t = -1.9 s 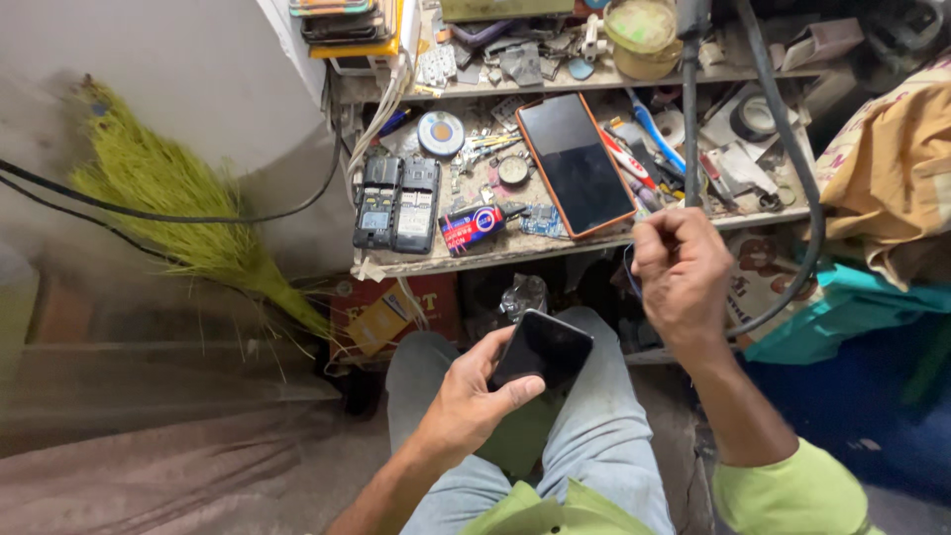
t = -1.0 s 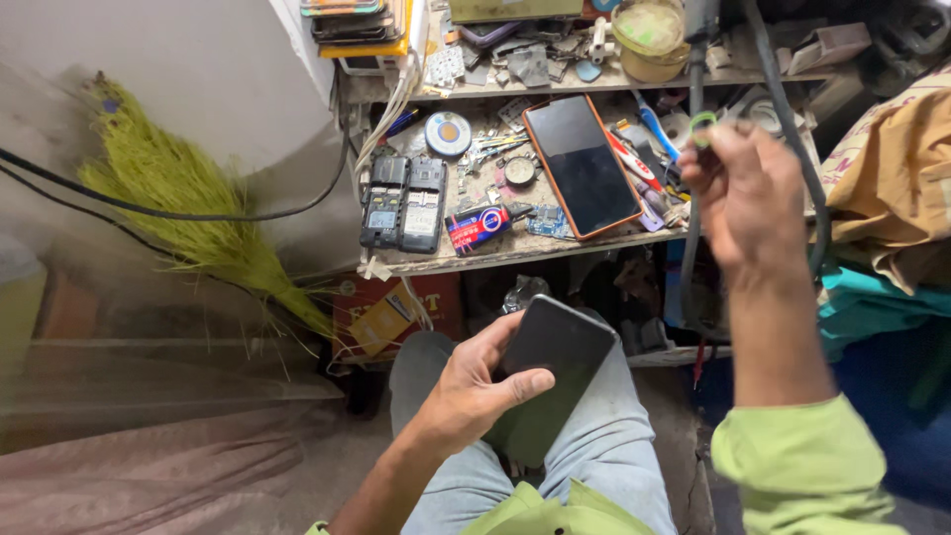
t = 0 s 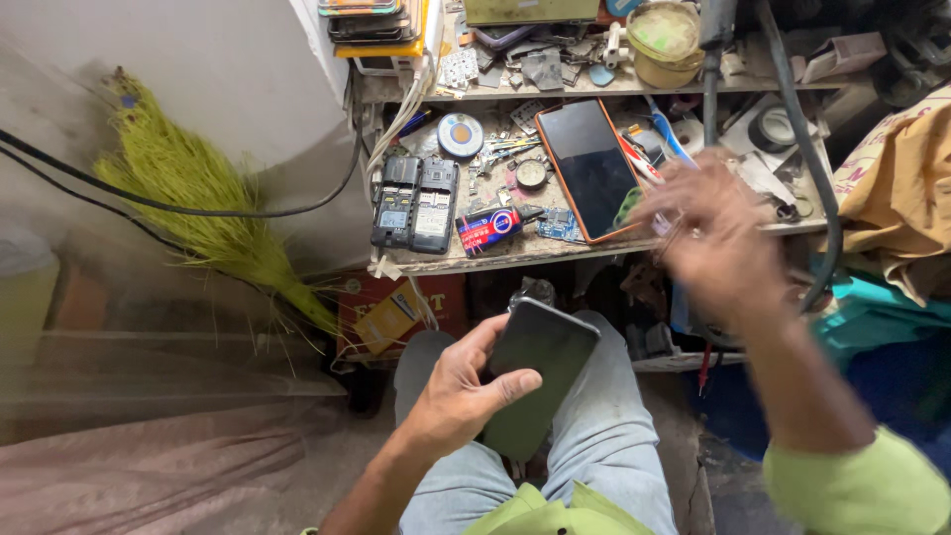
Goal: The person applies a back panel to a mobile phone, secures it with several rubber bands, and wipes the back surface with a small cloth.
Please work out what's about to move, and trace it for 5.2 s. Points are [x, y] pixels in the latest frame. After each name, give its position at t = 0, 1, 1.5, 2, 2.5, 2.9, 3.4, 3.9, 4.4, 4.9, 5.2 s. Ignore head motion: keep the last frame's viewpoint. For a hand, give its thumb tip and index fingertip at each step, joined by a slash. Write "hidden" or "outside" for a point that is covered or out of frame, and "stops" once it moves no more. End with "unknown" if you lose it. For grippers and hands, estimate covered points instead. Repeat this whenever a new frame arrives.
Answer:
black smartphone: [535, 379] [555, 438] [521, 412] [518, 396] [530, 393] [485, 397] [510, 392] [523, 399] [543, 389] [551, 376] [515, 365]
green rubber band: [629, 208] [558, 345] [520, 391] [513, 378] [511, 380] [552, 388] [502, 405] [534, 404] [542, 365] [554, 356] [513, 341]
left hand: [535, 381]/[534, 324] [548, 441]/[564, 414] [539, 413]/[518, 403] [533, 391]/[509, 376] [535, 396]/[543, 402] [492, 396]/[506, 391] [499, 408]/[502, 387] [528, 421]/[532, 400] [510, 407]/[516, 361] [522, 390]/[529, 347] [519, 359]/[509, 325]
right hand: [649, 230]/[644, 222] [549, 346]/[550, 336] [555, 461]/[527, 406] [552, 392]/[543, 422] [559, 385]/[550, 410] [661, 372]/[662, 400] [520, 476]/[519, 452] [638, 359]/[621, 373] [558, 408]/[555, 360] [546, 398]/[543, 367] [556, 359]/[560, 320]

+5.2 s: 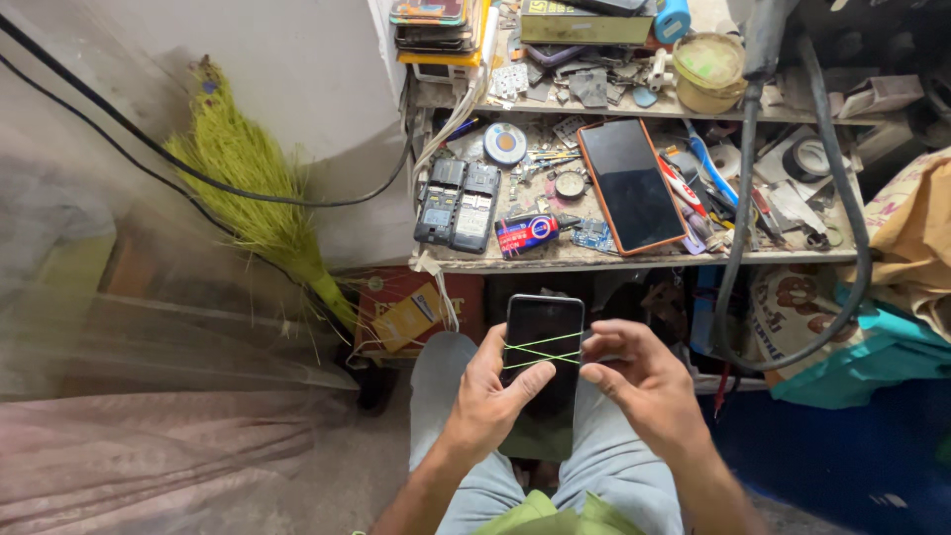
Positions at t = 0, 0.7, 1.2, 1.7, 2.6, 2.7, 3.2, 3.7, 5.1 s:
black smartphone: [542, 374] [569, 362] [568, 370] [561, 358] [569, 354] [567, 355] [572, 346] [564, 342] [552, 346]
green rubber band: [542, 351] [565, 342] [565, 351] [556, 344] [566, 356] [566, 360] [577, 368] [566, 367] [552, 368]
left hand: [548, 369]/[539, 335] [570, 362]/[518, 296] [562, 365]/[527, 362] [569, 390]/[517, 356] [574, 372]/[534, 367] [570, 369]/[533, 370] [557, 360]/[533, 383] [477, 370]/[516, 364] [529, 352]/[540, 334]
right hand: [583, 373]/[591, 335] [601, 360]/[612, 315] [587, 360]/[606, 332] [588, 345]/[600, 333] [607, 340]/[616, 348] [607, 341]/[616, 354] [607, 342]/[619, 361] [599, 343]/[608, 340] [577, 368]/[596, 359]

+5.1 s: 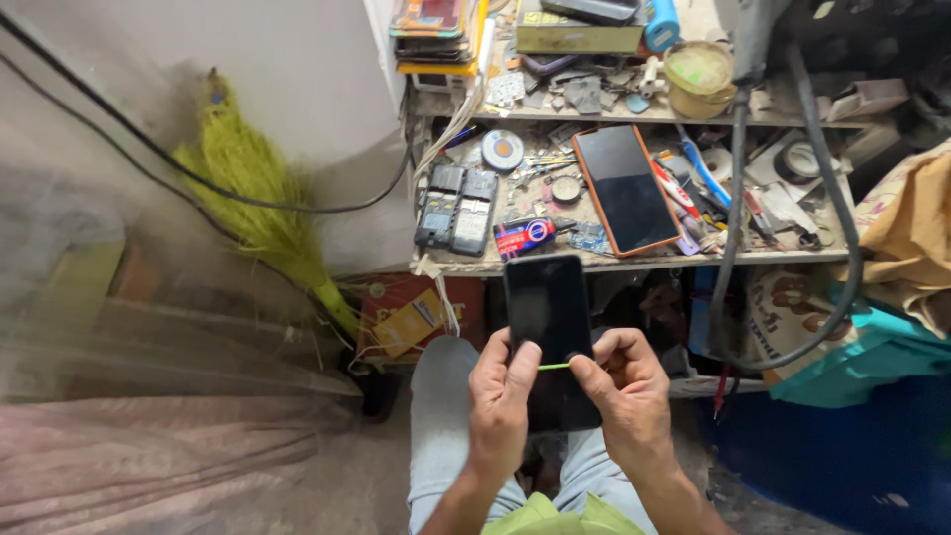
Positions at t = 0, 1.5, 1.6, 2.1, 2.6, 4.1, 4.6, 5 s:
black smartphone: [553, 343] [493, 416] [493, 418] [494, 413] [526, 397] [560, 409] [560, 413] [542, 406]
green rubber band: [553, 366] [499, 438] [500, 439] [498, 435] [531, 422] [540, 456] [539, 446] [535, 437]
yellow rubber band: hidden hidden hidden [753, 241] [734, 241] [579, 417] [557, 401] [548, 400]
left hand: [530, 348]/[541, 331] [487, 416]/[484, 384] [487, 414]/[486, 388] [487, 415]/[487, 383] [518, 396]/[517, 344] [553, 437]/[560, 365] [553, 419]/[540, 365] [553, 409]/[567, 402]
right hand: [578, 365]/[597, 357] [806, 229]/[814, 216] [764, 238]/[778, 231] [758, 232]/[770, 224] [740, 261]/[738, 257] [570, 448]/[556, 409] [585, 418]/[574, 408] [594, 434]/[594, 425]

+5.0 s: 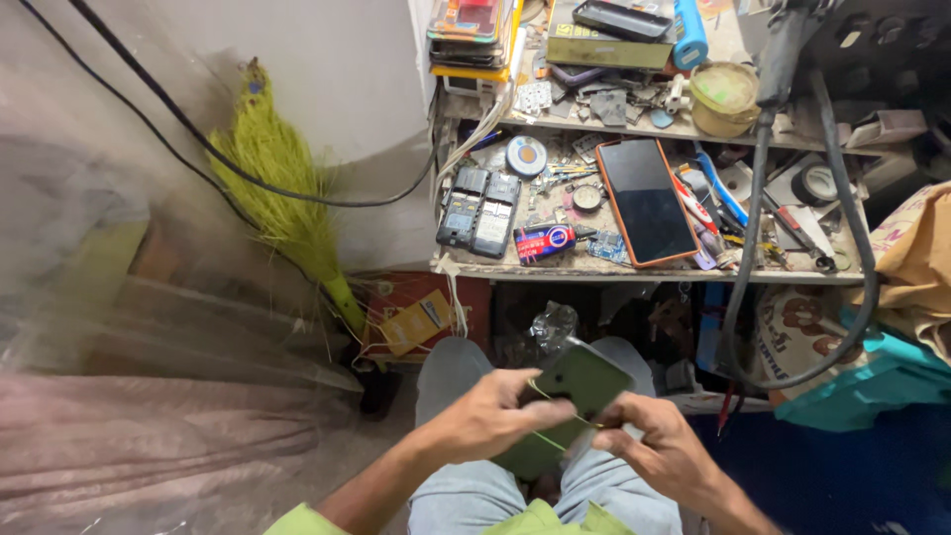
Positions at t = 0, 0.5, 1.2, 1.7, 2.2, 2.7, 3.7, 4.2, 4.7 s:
black smartphone: [554, 409] [568, 430] [557, 437] [584, 449] [579, 443] [586, 445] [571, 405] [554, 396] [569, 383]
green rubber band: [547, 440] [549, 451] [552, 469] [583, 490] [583, 486] hidden hidden [561, 422] [577, 407]
yellow rubber band: [557, 404] [606, 383] [567, 424] [592, 432] [592, 428] [647, 413] [567, 390] [557, 359] [569, 350]
left hand: [566, 411]/[578, 406] [539, 454]/[566, 407] [565, 438]/[571, 421] [583, 443]/[601, 420] [575, 439]/[593, 414] [578, 464]/[580, 425] [550, 426]/[559, 385] [555, 379]/[533, 325] [571, 358]/[550, 305]
right hand: [602, 440]/[600, 432] [657, 375]/[627, 370] [614, 441]/[623, 425] [637, 436]/[659, 418] [661, 436]/[690, 433] [718, 395]/[658, 393] [589, 394]/[592, 382] [598, 370]/[606, 344] [592, 375]/[614, 357]

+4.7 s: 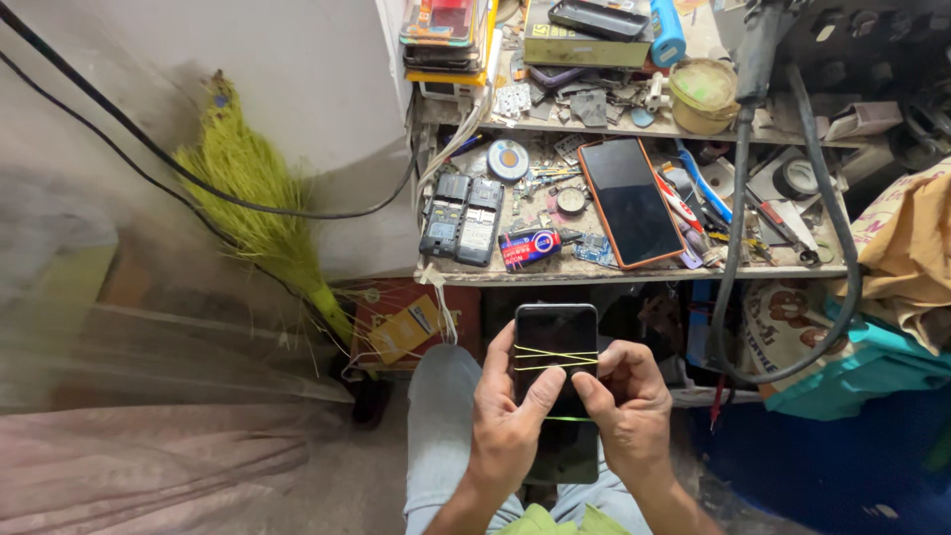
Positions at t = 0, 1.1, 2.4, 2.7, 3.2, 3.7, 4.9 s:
black smartphone: [557, 394] [563, 407] [573, 404] [560, 407] [538, 411] [477, 433] [465, 435]
green rubber band: [565, 419] [581, 429] [579, 432] [569, 432] [545, 435] [482, 469] [473, 468]
yellow rubber band: [556, 360] [557, 374] [571, 383] [558, 385] [549, 392] [487, 423] [477, 425]
left hand: [556, 370]/[534, 315] [566, 404]/[516, 366] [561, 396]/[528, 395] [547, 398]/[519, 369] [528, 381]/[538, 374] [472, 416]/[475, 388] [464, 418]/[459, 394]
right hand: [581, 383]/[602, 364] [593, 378]/[604, 361] [598, 388]/[618, 406] [585, 388]/[601, 354] [573, 410]/[567, 391] [859, 268]/[859, 259] [631, 243]/[667, 221]

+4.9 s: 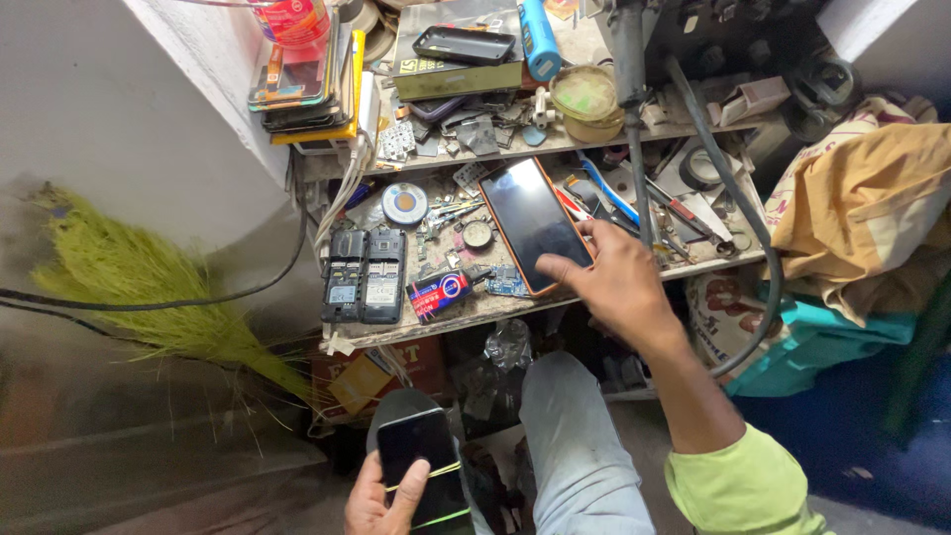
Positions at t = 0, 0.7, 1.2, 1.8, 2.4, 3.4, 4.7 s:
black smartphone: [426, 484] [356, 496] [345, 526] [372, 487] [441, 445] [400, 444] [422, 442]
green rubber band: [440, 519] [372, 518] outside [413, 524] [462, 489] hidden [434, 484]
yellow rubber band: [437, 471] [363, 473] [353, 509] [390, 488] [457, 444] [417, 453] [434, 437]
phone in orange case: [536, 223] [626, 390] hidden hidden hidden hidden hidden
yellow rubber band: hidden hidden hidden hidden hidden [718, 250] [751, 192]
left hand: [422, 468]/[414, 441] [344, 474]/[334, 450] [331, 516]/[320, 486] [368, 470]/[354, 447] [438, 433]/[430, 403] [399, 438]/[386, 417] [413, 434]/[406, 398]
right hand: [547, 259]/[581, 228] [680, 377]/[657, 378] [421, 348]/[417, 336] [403, 371]/[403, 370] [616, 283]/[630, 258] [723, 252]/[728, 245] [766, 197]/[766, 207]

